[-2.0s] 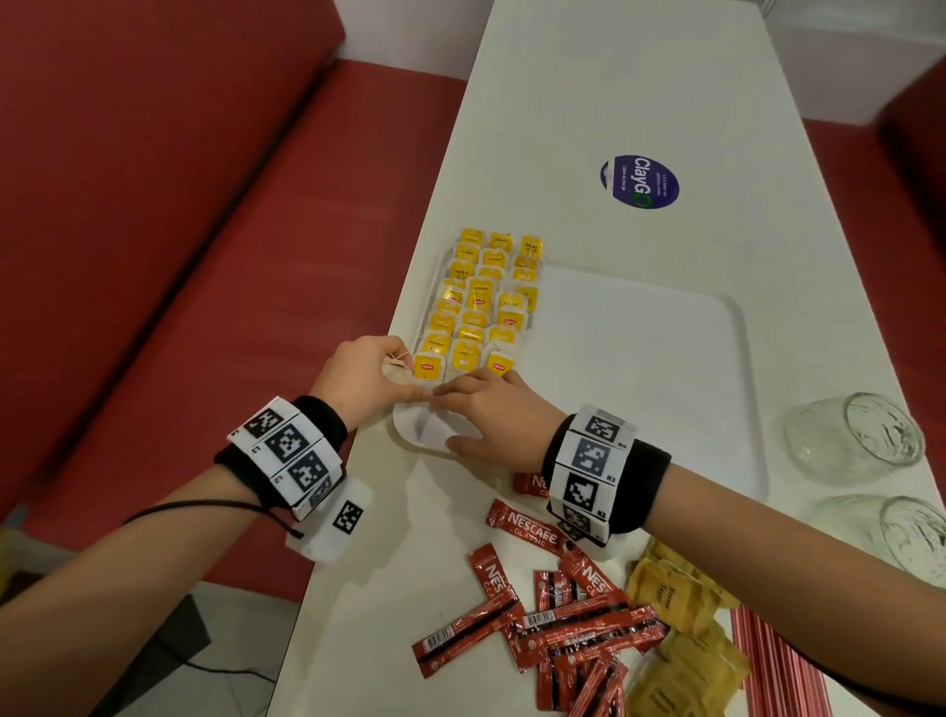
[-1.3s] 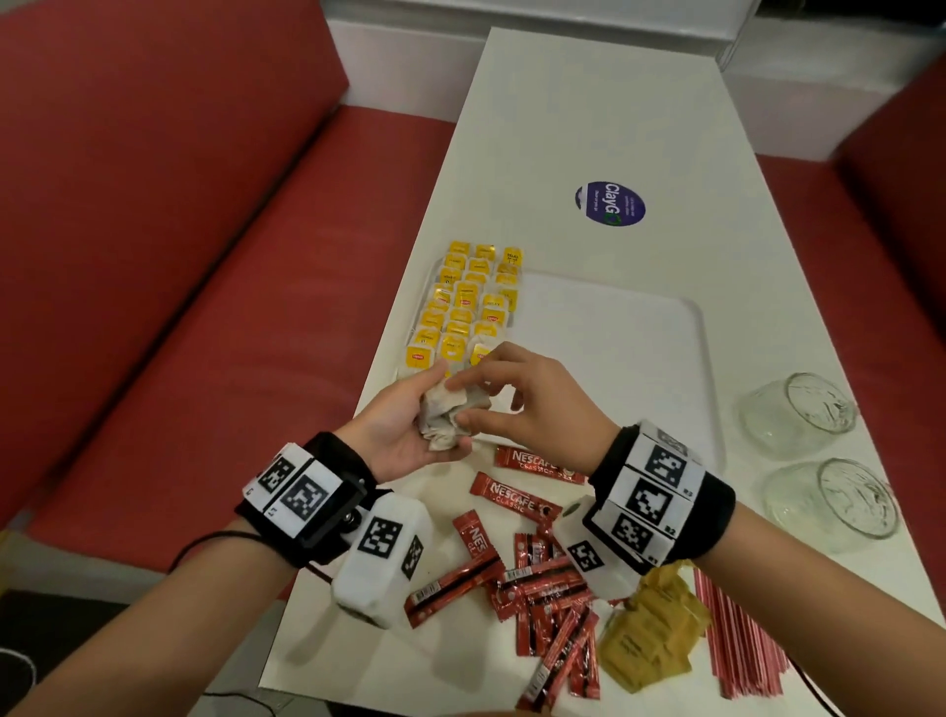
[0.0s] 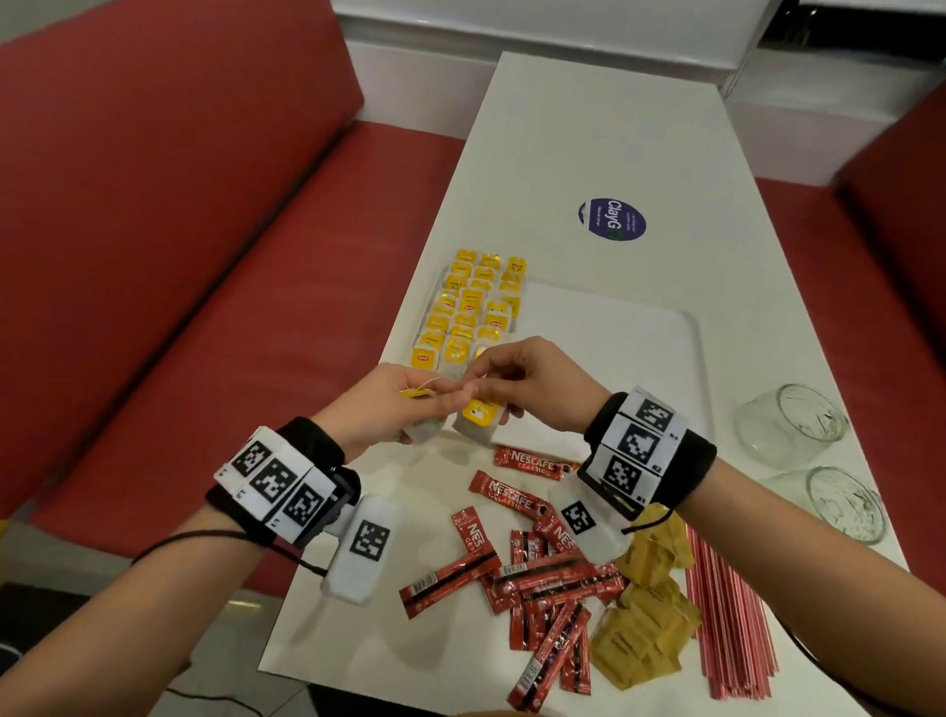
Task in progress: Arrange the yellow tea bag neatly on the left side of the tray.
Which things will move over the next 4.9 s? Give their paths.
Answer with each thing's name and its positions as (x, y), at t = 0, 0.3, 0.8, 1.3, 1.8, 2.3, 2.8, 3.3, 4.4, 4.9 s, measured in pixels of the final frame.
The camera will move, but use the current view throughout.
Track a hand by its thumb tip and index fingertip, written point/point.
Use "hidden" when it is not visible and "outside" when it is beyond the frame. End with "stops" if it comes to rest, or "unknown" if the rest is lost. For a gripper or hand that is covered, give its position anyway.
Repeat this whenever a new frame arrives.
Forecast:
yellow-tagged tea bag: (479, 417) (465, 403) (450, 382) (449, 376) (451, 373) (454, 362) stops
yellow-tagged tea bag: hidden hidden hidden hidden hidden hidden hidden (477, 416) (487, 399) (485, 384)
bunch of tea bags: (421, 414) (415, 405) (412, 374) (415, 360) (417, 355) (427, 378) (446, 417) (427, 441) (432, 400) hidden
left hand: (470, 389)/(471, 406) (454, 390)/(450, 402) (448, 367)/(439, 369) (447, 361)/(437, 364) (447, 362)/(430, 358) (447, 312)/(457, 362) (436, 336)/(489, 390) (464, 404)/(462, 390) (476, 383)/(473, 388) (482, 376)/(471, 375)
right hand: (464, 383)/(464, 388) (466, 388)/(464, 379) (450, 376)/(461, 364) (459, 394)/(454, 381) (453, 398)/(441, 376) (451, 362)/(452, 365) (446, 414)/(448, 386) (481, 405)/(484, 408) (501, 391)/(496, 393) (490, 386)/(500, 377)

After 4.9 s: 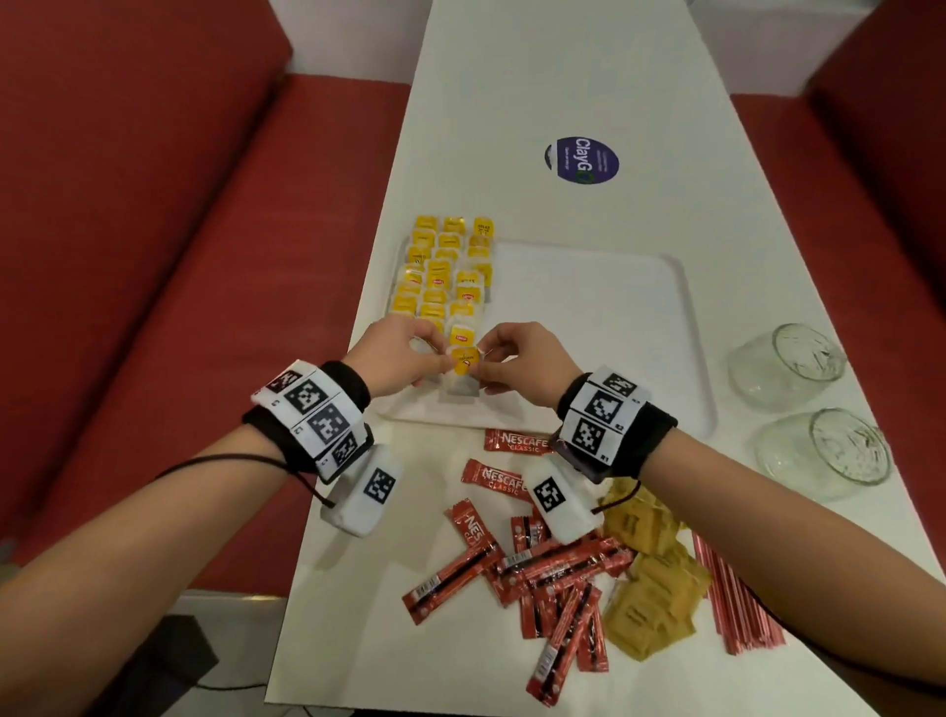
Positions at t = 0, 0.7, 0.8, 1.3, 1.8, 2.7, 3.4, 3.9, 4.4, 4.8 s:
yellow-tagged tea bag: (464, 367) (458, 357) (457, 354) (458, 340) stops
yellow-tagged tea bag: hidden hidden hidden hidden (397, 399) (406, 391) (388, 369) (384, 365) stops
bunch of tea bags: hidden hidden hidden (393, 368) (393, 431) hidden hidden (353, 383) (423, 406) (429, 408)
left hand: (460, 359)/(447, 359) (449, 347)/(442, 348) (446, 346)/(437, 346) (402, 301)/(429, 345) (384, 335)/(452, 383) (392, 386)/(391, 390) (380, 366)/(374, 371) (360, 307)/(379, 354) (387, 300)/(460, 359) (459, 395)/(466, 385)
right hand: (470, 368)/(479, 357) (461, 354)/(478, 346) (460, 360)/(482, 348) (421, 363)/(438, 361) (410, 383)/(406, 387) (408, 392)/(417, 385) (403, 367)/(398, 354) (398, 383)/(392, 376) (436, 405)/(432, 381) (457, 385)/(455, 394)

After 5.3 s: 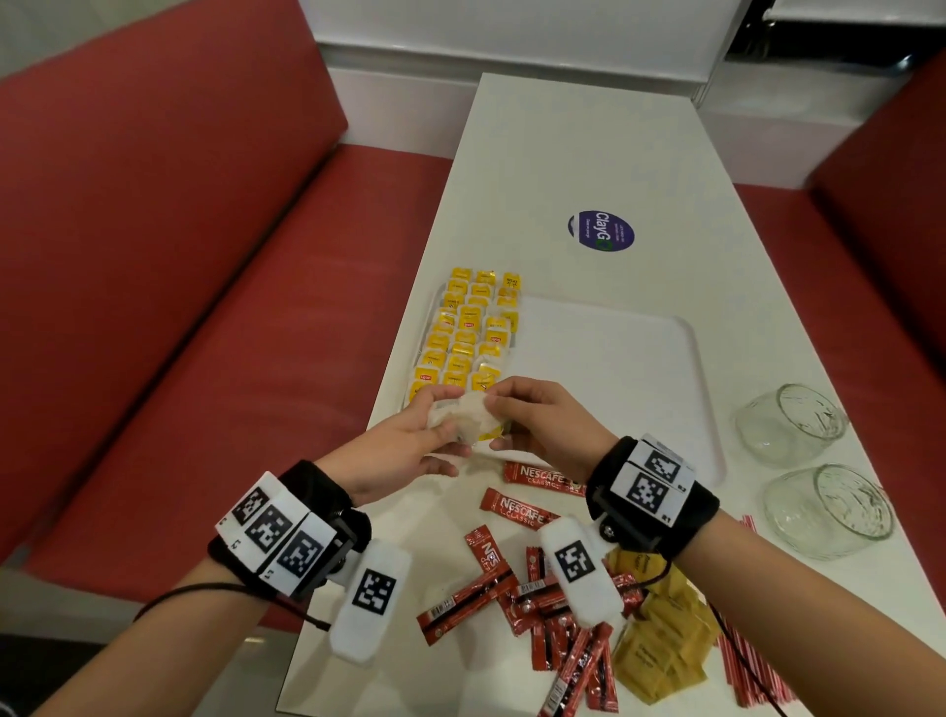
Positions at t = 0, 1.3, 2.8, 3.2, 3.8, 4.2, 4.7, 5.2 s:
yellow-tagged tea bag: (473, 417) (464, 410) (451, 409) stops
yellow-tagged tea bag: hidden hidden hidden hidden (446, 414) (474, 443) (476, 430) (493, 415)
left hand: (458, 420)/(470, 392) (464, 395)/(463, 381) (442, 399)/(430, 403) (441, 402)/(426, 403) (418, 330)/(493, 393) (458, 366)/(518, 422) (474, 435)/(478, 434) (482, 422)/(465, 417)
right hand: (484, 401)/(481, 407) (480, 398)/(473, 405) (463, 399)/(465, 397) (448, 417)/(475, 392) (465, 405)/(459, 387) (470, 428)/(477, 430) (479, 433)/(485, 429) (500, 413)/(507, 416)

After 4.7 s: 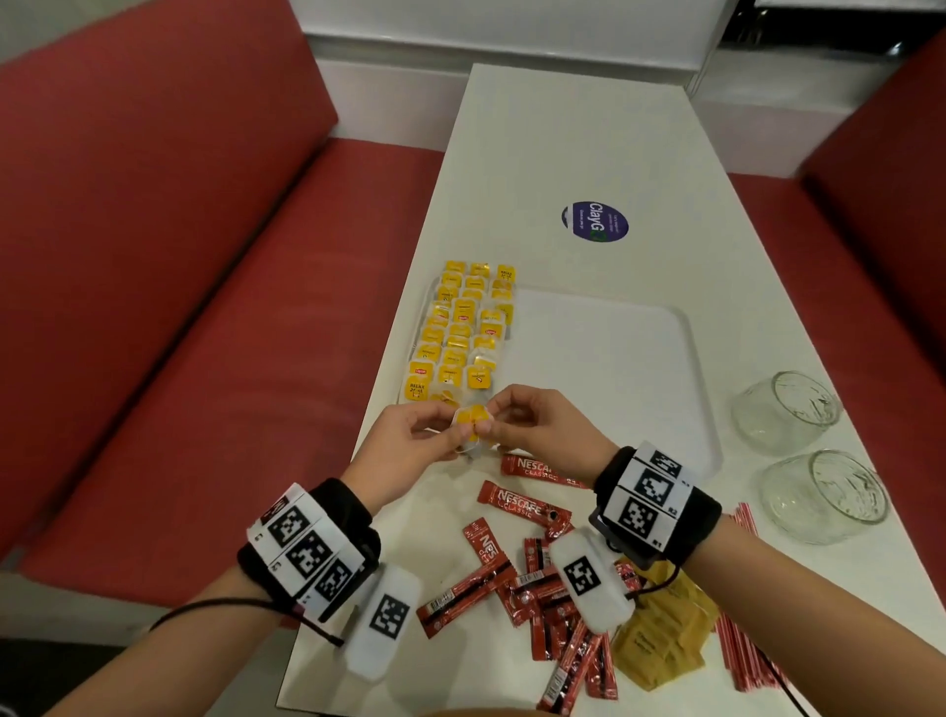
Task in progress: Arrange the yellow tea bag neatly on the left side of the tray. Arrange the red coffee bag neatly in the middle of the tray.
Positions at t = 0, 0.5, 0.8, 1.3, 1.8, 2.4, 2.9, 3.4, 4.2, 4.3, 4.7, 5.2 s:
yellow-tagged tea bag: (471, 423) (489, 408) (486, 410) (476, 407) stops
bunch of red Nescafe sachets: (535, 591) (535, 591) (535, 591) (535, 591) (535, 591) (535, 591) (535, 591) (539, 594) (558, 555) (560, 548) (541, 524) (546, 540)
left hand: (469, 428)/(474, 427) (478, 415)/(461, 410) (443, 419)/(445, 408) (449, 420)/(449, 407) (457, 417)/(452, 405) (465, 423)/(458, 417) (515, 450)/(493, 445) (547, 634)/(496, 518) (566, 579)/(546, 527) (559, 570)/(546, 527) (519, 565)/(531, 523) (553, 546)/(564, 496)
right hand: (475, 425)/(481, 422) (495, 405)/(503, 408) (491, 408)/(503, 410) (481, 402)/(492, 404) (472, 414)/(495, 415) (480, 413)/(491, 414) (498, 422)/(506, 426) (571, 597)/(573, 585) (623, 613)/(610, 567) (617, 609)/(602, 569) (591, 580)/(579, 541) (590, 526)/(578, 465)

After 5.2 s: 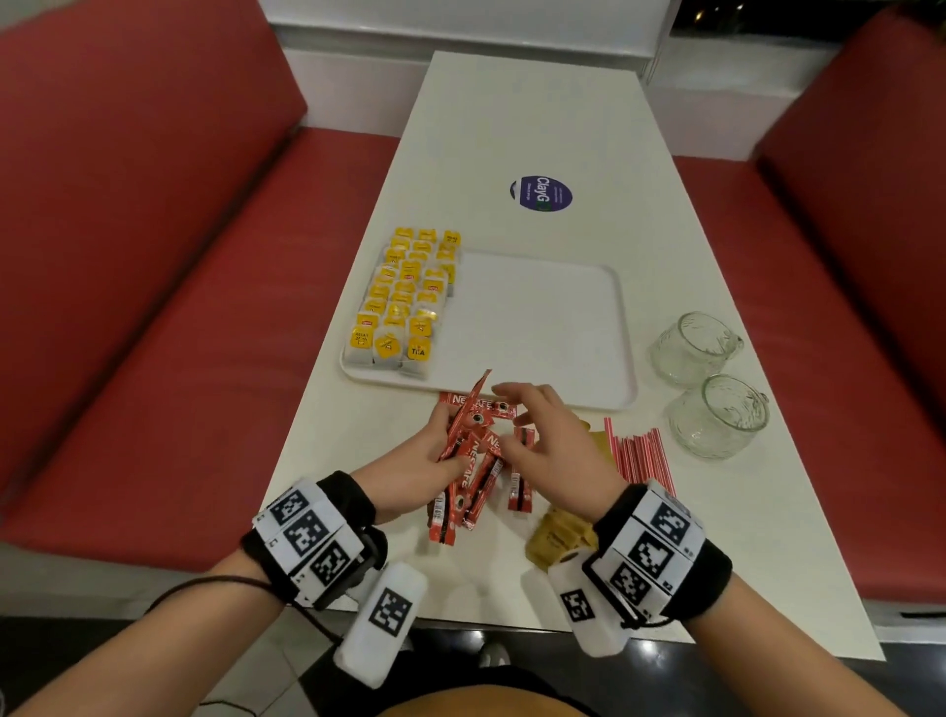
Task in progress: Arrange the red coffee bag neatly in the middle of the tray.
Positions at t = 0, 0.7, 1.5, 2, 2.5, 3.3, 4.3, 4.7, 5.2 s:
bunch of red Nescafe sachets: (464, 451) (460, 381) (461, 352) (461, 318) (454, 292) (445, 221) (476, 233) (495, 281) (493, 286)
red Nescafe sachet: hidden hidden hidden hidden (474, 280) (500, 273) (490, 260) stops
left hand: (470, 455)/(482, 415) (473, 362)/(479, 328) (490, 354)/(501, 308) (487, 294)/(489, 268) (487, 274)/(494, 272) (467, 228)/(460, 218) (464, 244)/(467, 240) (468, 270)/(487, 245) (468, 279)/(482, 253)
right hand: (497, 431)/(489, 382) (444, 417)/(479, 339) (468, 283)/(457, 253) (448, 358)/(453, 247) (491, 261)/(481, 260) (494, 254)/(487, 232) (507, 270)/(502, 266) (502, 274)/(496, 256) (511, 277)/(497, 266)

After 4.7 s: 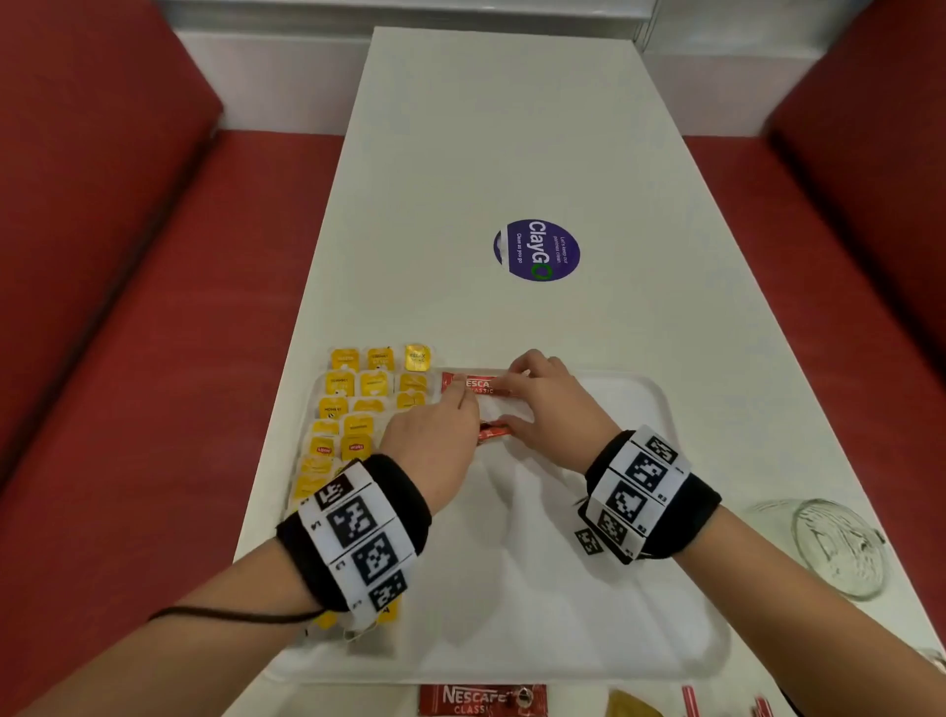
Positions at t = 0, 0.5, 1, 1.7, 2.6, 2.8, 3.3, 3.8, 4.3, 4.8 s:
bunch of red Nescafe sachets: (489, 432) (486, 429) (447, 424) (415, 601) (424, 396) (434, 383) (431, 371) (446, 373) (482, 441) (473, 441)
red Nescafe sachet: hidden hidden (471, 400) (472, 512) (484, 429) (484, 416) (481, 404) (479, 409) (487, 405) (479, 400)
left hand: (447, 426)/(472, 374) (447, 432)/(464, 375) (492, 436)/(490, 422) (484, 559)/(485, 544) (464, 420)/(443, 426) (459, 408)/(448, 407) (453, 389)/(452, 391) (446, 394)/(437, 392) (455, 427)/(472, 409) (452, 438)/(465, 404)
right hand: (498, 416)/(486, 380) (512, 420)/(488, 392) (495, 427)/(474, 377) (524, 487)/(519, 492) (515, 434)/(515, 409) (514, 427)/(514, 397) (503, 404)/(506, 399) (510, 403)/(524, 400) (513, 417)/(505, 401) (506, 428)/(492, 391)

